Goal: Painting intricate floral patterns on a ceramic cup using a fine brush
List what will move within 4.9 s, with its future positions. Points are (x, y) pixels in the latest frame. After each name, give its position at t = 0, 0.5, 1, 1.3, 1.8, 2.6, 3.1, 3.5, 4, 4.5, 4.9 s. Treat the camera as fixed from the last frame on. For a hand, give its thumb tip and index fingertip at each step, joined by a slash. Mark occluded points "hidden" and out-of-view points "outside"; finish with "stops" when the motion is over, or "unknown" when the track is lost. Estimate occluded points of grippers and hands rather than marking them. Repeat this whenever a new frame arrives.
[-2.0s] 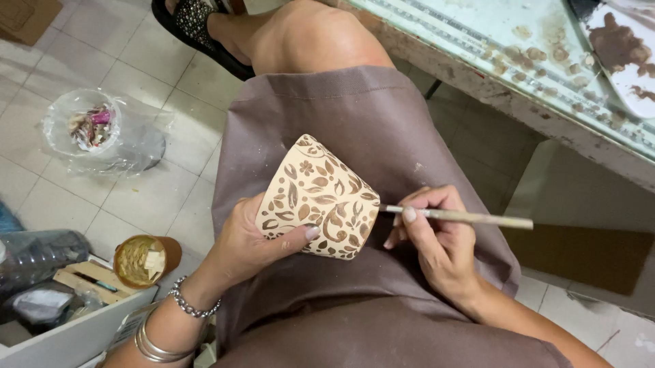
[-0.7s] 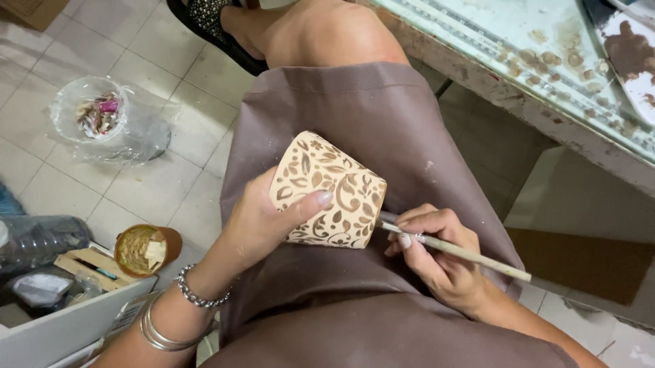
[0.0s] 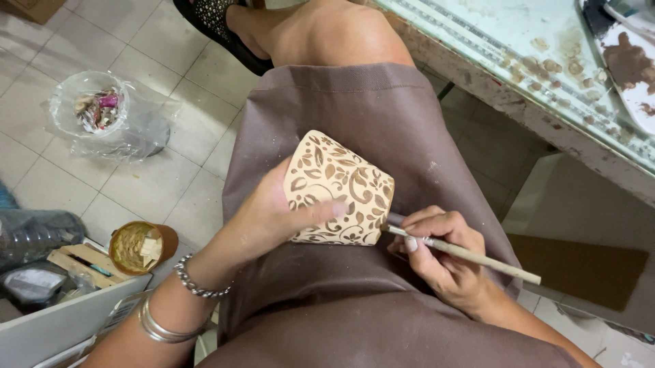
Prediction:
fine wooden-handled paintbrush: (461, 252) (493, 257) (470, 232) (471, 229) (471, 219) (463, 238) (461, 238) (459, 240) (454, 249) (450, 259) (443, 274)
left hand: (342, 208)/(337, 172) (330, 224)/(331, 201) (350, 210)/(334, 203) (349, 207)/(336, 199) (350, 213)/(336, 203) (351, 205)/(330, 202) (333, 207)/(335, 187) (332, 203)/(334, 181) stops
right hand: (408, 241)/(413, 235) (443, 238)/(448, 232) (420, 224)/(423, 220) (423, 221)/(422, 219) (428, 212)/(426, 211) (412, 228)/(414, 224) (416, 225)/(421, 224) (410, 230)/(414, 230) (407, 238)/(408, 236) (401, 238)/(406, 235) (400, 250)/(402, 243)

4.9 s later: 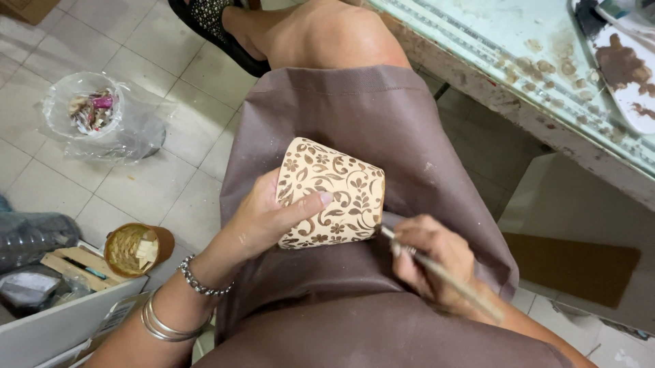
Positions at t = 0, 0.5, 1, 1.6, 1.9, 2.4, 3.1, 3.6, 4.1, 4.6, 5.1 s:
fine wooden-handled paintbrush: (440, 272) (454, 238) (460, 260) (459, 262) (459, 262) (455, 248) (442, 256) (433, 239) (434, 231) (430, 234) (472, 233)
left hand: (328, 199)/(331, 182) (338, 196)/(325, 190) (334, 214)/(331, 194) (335, 218)/(331, 198) (335, 220)/(330, 199) (335, 223)/(332, 203) (334, 219)/(329, 199) (341, 176)/(336, 177) (344, 175)/(340, 172) (339, 199)/(333, 178) (343, 217)/(327, 201)
right hand: (398, 248)/(399, 242) (409, 222)/(407, 220) (411, 241)/(415, 238) (410, 232)/(415, 230) (412, 236)/(417, 233) (446, 252)/(428, 224) (416, 247)/(422, 251) (405, 220)/(411, 227) (404, 219)/(409, 225) (399, 220)/(406, 228) (457, 220)/(451, 182)

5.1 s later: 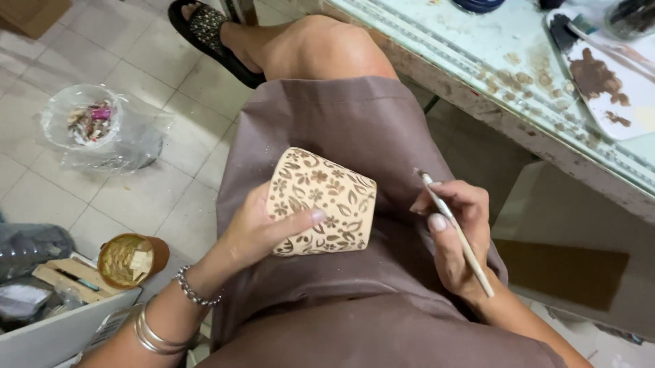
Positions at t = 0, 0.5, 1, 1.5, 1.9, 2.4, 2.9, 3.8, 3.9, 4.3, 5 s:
cream ceramic cup with brown floral pattern: (321, 202) (333, 194) (332, 195) (332, 194) (330, 196) (329, 195) (329, 194) (330, 193) (330, 193) (330, 193) (329, 199)
fine wooden-handled paintbrush: (456, 232) (455, 176) (454, 199) (456, 205) (456, 200) (453, 216) (453, 190) (451, 234) (445, 249) (445, 254) (449, 248)
left hand: (334, 217)/(320, 203) (339, 213)/(334, 200) (330, 215)/(330, 203) (331, 214)/(329, 206) (332, 213)/(330, 204) (329, 212)/(329, 204) (331, 215)/(331, 209) (337, 212)/(332, 206) (336, 213)/(331, 205) (335, 207)/(331, 200) (349, 193)/(341, 190)
right hand: (442, 220)/(436, 184) (419, 177)/(405, 183) (412, 196)/(399, 199) (416, 200)/(402, 200) (417, 195)/(403, 197) (408, 211)/(396, 213) (416, 184)/(404, 187) (400, 222)/(390, 217) (392, 238)/(383, 235) (395, 245)/(384, 241) (400, 232)/(390, 224)

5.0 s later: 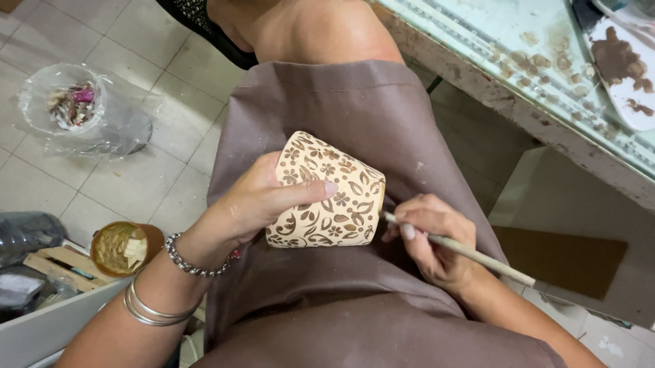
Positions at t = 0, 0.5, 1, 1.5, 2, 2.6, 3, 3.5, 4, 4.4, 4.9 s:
fine wooden-handled paintbrush: (456, 247) (453, 260) (457, 239) (494, 220) (465, 210) (450, 242) (451, 246) (449, 239) (441, 261) (437, 264) (432, 266)
left hand: (348, 187)/(338, 183) (342, 186)/(336, 182) (341, 187)/(332, 180) (314, 255)/(305, 193) (317, 195)/(312, 182) (320, 192)/(315, 180) (320, 191)/(317, 180) (321, 185)/(317, 176) (319, 180)/(316, 173) (319, 180)/(315, 174) (320, 177)/(319, 170)
right hand: (403, 229)/(392, 220) (397, 246)/(385, 242) (404, 215)/(395, 208) (440, 206)/(438, 197) (422, 201)/(418, 192) (390, 231)/(390, 225) (389, 239)/(389, 236) (395, 223)/(390, 216) (387, 249)/(378, 241) (390, 250)/(381, 244) (387, 251)/(380, 255)

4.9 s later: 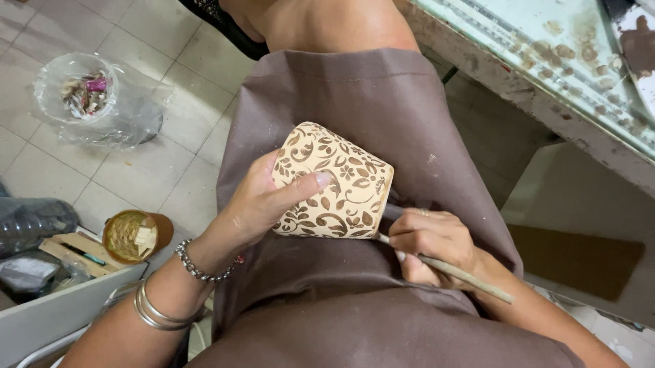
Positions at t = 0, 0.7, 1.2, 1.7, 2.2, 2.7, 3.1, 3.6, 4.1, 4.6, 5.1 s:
cream ceramic cup with brown floral pattern: (331, 184) (321, 181) (314, 177) (323, 183) (328, 198) (331, 189) stops
fine wooden-handled paintbrush: (444, 267) (461, 260) (432, 234) (526, 245) (509, 251) (500, 215) (463, 242) (456, 265) (484, 239) (482, 235) (466, 271)
left hand: (332, 174)/(330, 166) (310, 157)/(316, 154) (292, 150)/(303, 148) (272, 206)/(295, 157) (281, 221)/(301, 162) (325, 218)/(311, 179) (318, 213)/(329, 193) (318, 217)/(327, 193) (316, 235)/(320, 220) (322, 234)/(322, 229) (320, 236)/(328, 222)
right hand: (398, 250)/(391, 254) (409, 242)/(402, 234) (379, 220)/(375, 219) (466, 217)/(472, 216) (458, 235)/(453, 231) (462, 201)/(459, 195) (419, 236)/(418, 230) (406, 250)/(410, 244) (430, 229)/(431, 229) (432, 220)/(429, 219) (416, 257)/(420, 252)

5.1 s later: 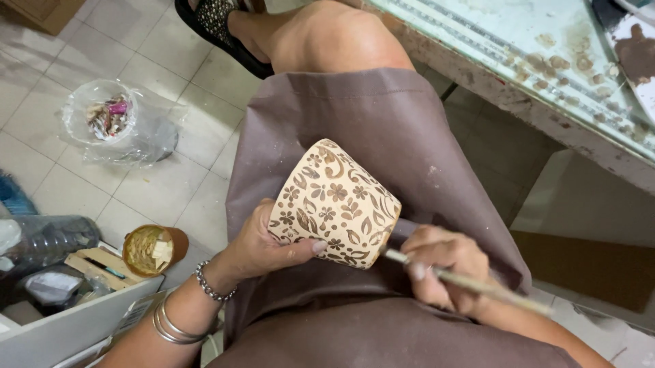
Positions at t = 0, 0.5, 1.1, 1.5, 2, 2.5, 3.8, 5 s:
cream ceramic cup with brown floral pattern: (334, 205) (320, 193) (273, 198) (317, 218) (341, 221) (385, 207) (364, 155) (375, 231)
fine wooden-handled paintbrush: (466, 282) (508, 289) (571, 291) (566, 288) (610, 271) (481, 272) (607, 269) (542, 249)
left hand: (324, 249)/(332, 235) (317, 223)/(311, 185) (340, 174)/(278, 177) (355, 257)/(342, 213) (368, 271)/(327, 252) (390, 293)/(386, 238) (363, 250)/(252, 133) (376, 269)/(367, 154)
right hand: (416, 268)/(420, 264) (448, 263)/(443, 270) (540, 249)/(536, 223) (520, 246)/(533, 228) (516, 254)/(508, 245) (441, 275)/(454, 257) (598, 245)/(574, 192) (464, 230)/(455, 225)

